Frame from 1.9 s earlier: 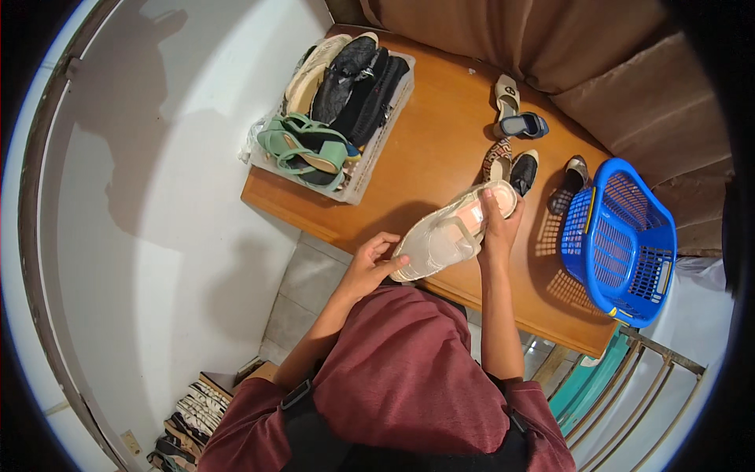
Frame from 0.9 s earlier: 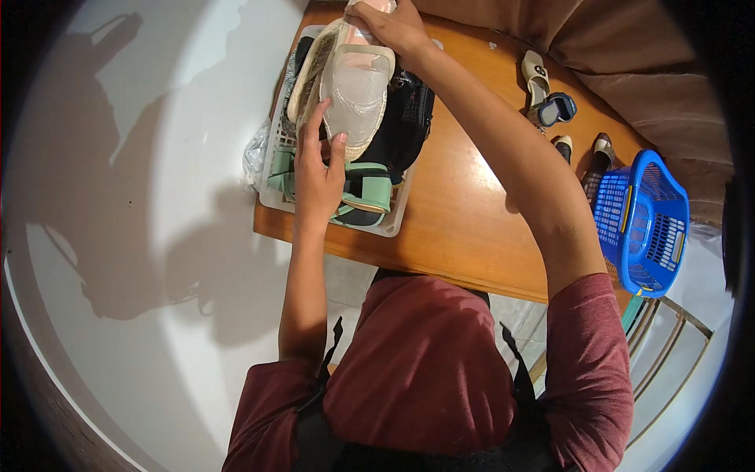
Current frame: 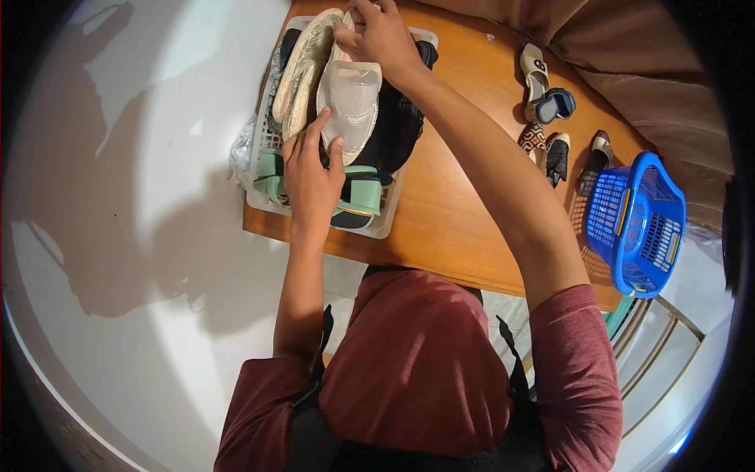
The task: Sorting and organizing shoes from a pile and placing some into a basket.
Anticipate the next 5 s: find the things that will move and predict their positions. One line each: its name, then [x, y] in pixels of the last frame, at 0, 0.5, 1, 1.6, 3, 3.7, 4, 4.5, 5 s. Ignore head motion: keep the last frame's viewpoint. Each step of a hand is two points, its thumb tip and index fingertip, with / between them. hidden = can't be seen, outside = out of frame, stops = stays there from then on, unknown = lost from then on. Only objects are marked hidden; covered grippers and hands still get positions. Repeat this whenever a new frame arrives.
pair of cream mesh mules with pink insoles: [352, 87] [358, 93] [359, 90] [366, 85] [373, 86] stops
left hand: [339, 140]/[325, 110] [345, 137]/[334, 111] [348, 136]/[338, 110] [366, 144]/[333, 113] [518, 290]/[522, 284] [523, 283]/[527, 280] [536, 284]/[541, 280] [566, 295]/[572, 286] [558, 296]/[561, 288]
right hand: [335, 29]/[353, 5] [349, 35]/[370, 18] [351, 29]/[369, 6] [450, 143]/[454, 113] [537, 291]/[540, 283] [544, 283]/[544, 275] [555, 285]/[555, 278] [579, 292]/[580, 286] [575, 285]/[575, 279]

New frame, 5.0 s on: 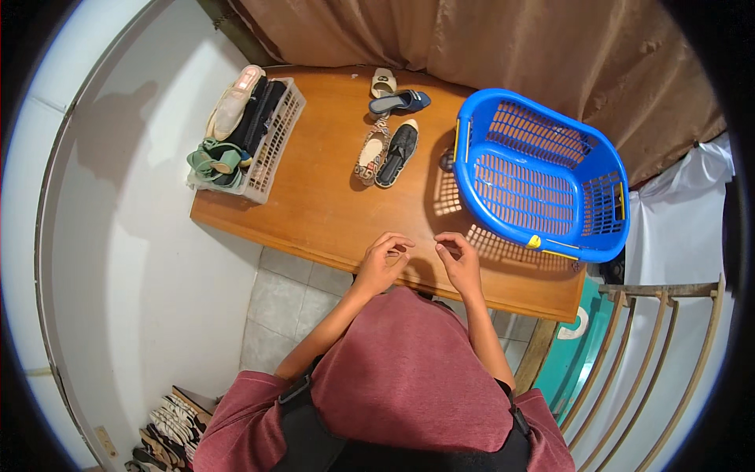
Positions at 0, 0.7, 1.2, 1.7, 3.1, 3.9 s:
left hand: [408, 254]/[411, 245] [393, 251]/[397, 244] [399, 249]/[403, 243] [437, 263]/[442, 258] [250, 138]/[246, 128] [243, 123]/[232, 115]
right hand: [439, 246]/[437, 239] [426, 245]/[425, 239] [433, 246]/[432, 240] [470, 267]/[470, 261] [321, 159]/[321, 155] [249, 117]/[248, 102]

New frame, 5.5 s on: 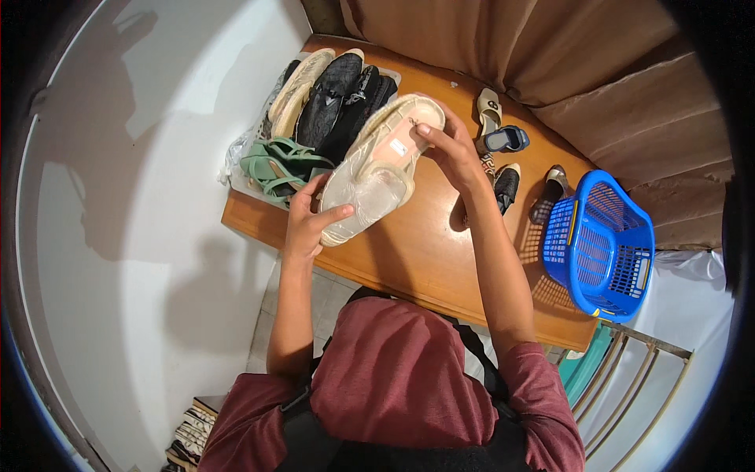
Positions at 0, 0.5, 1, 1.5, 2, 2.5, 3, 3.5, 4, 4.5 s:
pair of cream mesh mules with pink insoles: [377, 169] [386, 263] [325, 397] outside outside outside outside [227, 468] stops
left hand: [352, 209]/[343, 174] [351, 284]/[323, 246] [271, 404]/[247, 362] outside/[273, 470] outside outside outside [226, 471]/[229, 463] stops
right hand: [419, 125]/[416, 98] [436, 242]/[435, 195] [388, 383]/[361, 361] [356, 456]/[325, 457] outside outside outside/[234, 465] [221, 460]/[220, 446] [221, 462]/[222, 452] [222, 463]/[224, 451]

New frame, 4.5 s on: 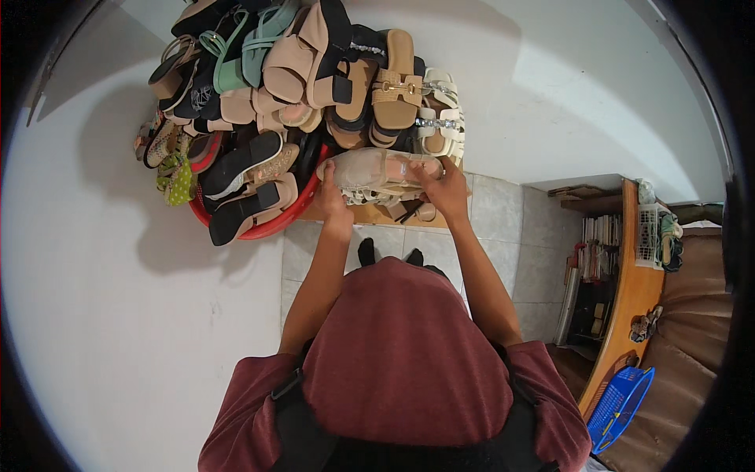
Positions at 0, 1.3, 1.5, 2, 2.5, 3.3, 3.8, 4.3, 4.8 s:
left hand: [330, 160]/[330, 165] [334, 196]/[328, 196] [365, 212]/[356, 206] [455, 272]/[464, 257] [524, 325]/[532, 318] [591, 328]/[594, 323] [627, 319]/[631, 310] [644, 304]/[645, 299] [667, 264]/[669, 260]
right hand: [415, 163]/[428, 167] [421, 193]/[452, 158] [431, 203]/[460, 178] [486, 266]/[499, 258] [532, 339]/[540, 336] [590, 332]/[593, 331] [619, 324]/[623, 326] [641, 309]/[643, 307] [661, 278]/[663, 275]

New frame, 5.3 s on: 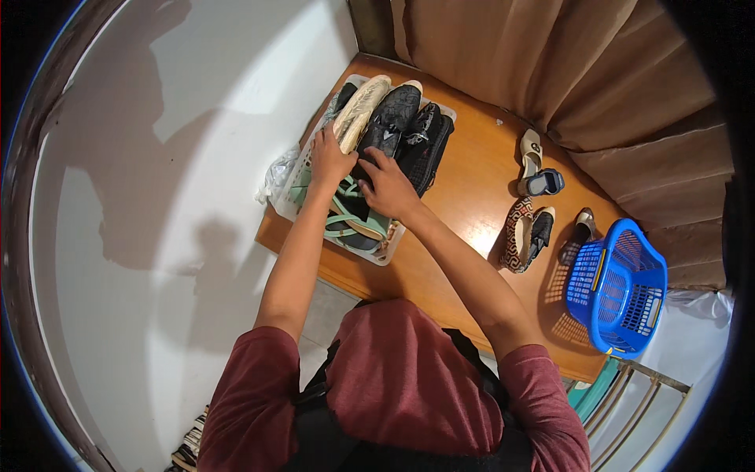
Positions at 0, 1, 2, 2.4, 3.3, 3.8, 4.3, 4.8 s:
beige embroidered mules with tan insoles: [360, 112] [317, 95] [392, 224] [375, 310] outside outside outside [207, 462]
left hand: [352, 153]/[330, 121] [311, 125]/[292, 116] [356, 267]/[349, 233] [375, 348]/[352, 322] outside/[303, 468] outside outside outside
right hand: [364, 183]/[362, 159] [360, 181]/[364, 162] [417, 207]/[437, 167] [393, 306]/[376, 278] outside/[296, 471] outside outside [204, 464]/[194, 441]

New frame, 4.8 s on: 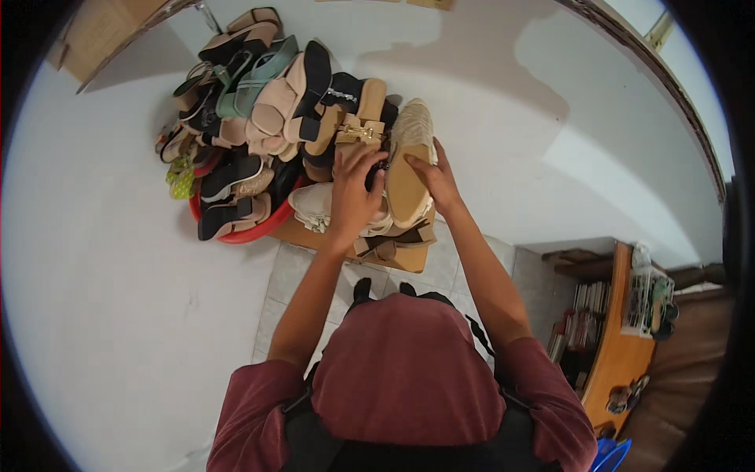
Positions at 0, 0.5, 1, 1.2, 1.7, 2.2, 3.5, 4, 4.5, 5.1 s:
left hand: [383, 174]/[380, 154] [368, 164]/[373, 143] [369, 165]/[374, 145] [368, 166]/[372, 145] [368, 166]/[373, 145] [363, 172]/[368, 150] [415, 261]/[427, 247] [498, 357]/[511, 351] [530, 404]/[542, 399] [569, 426]/[574, 424]
right hand: [412, 157]/[432, 142] [418, 157]/[430, 154] [399, 151]/[425, 147] [396, 152]/[422, 148] [396, 155]/[427, 144] [397, 152]/[433, 142] [437, 265]/[462, 252] [511, 364]/[528, 359] [530, 419]/[549, 423] [555, 440]/[561, 443]

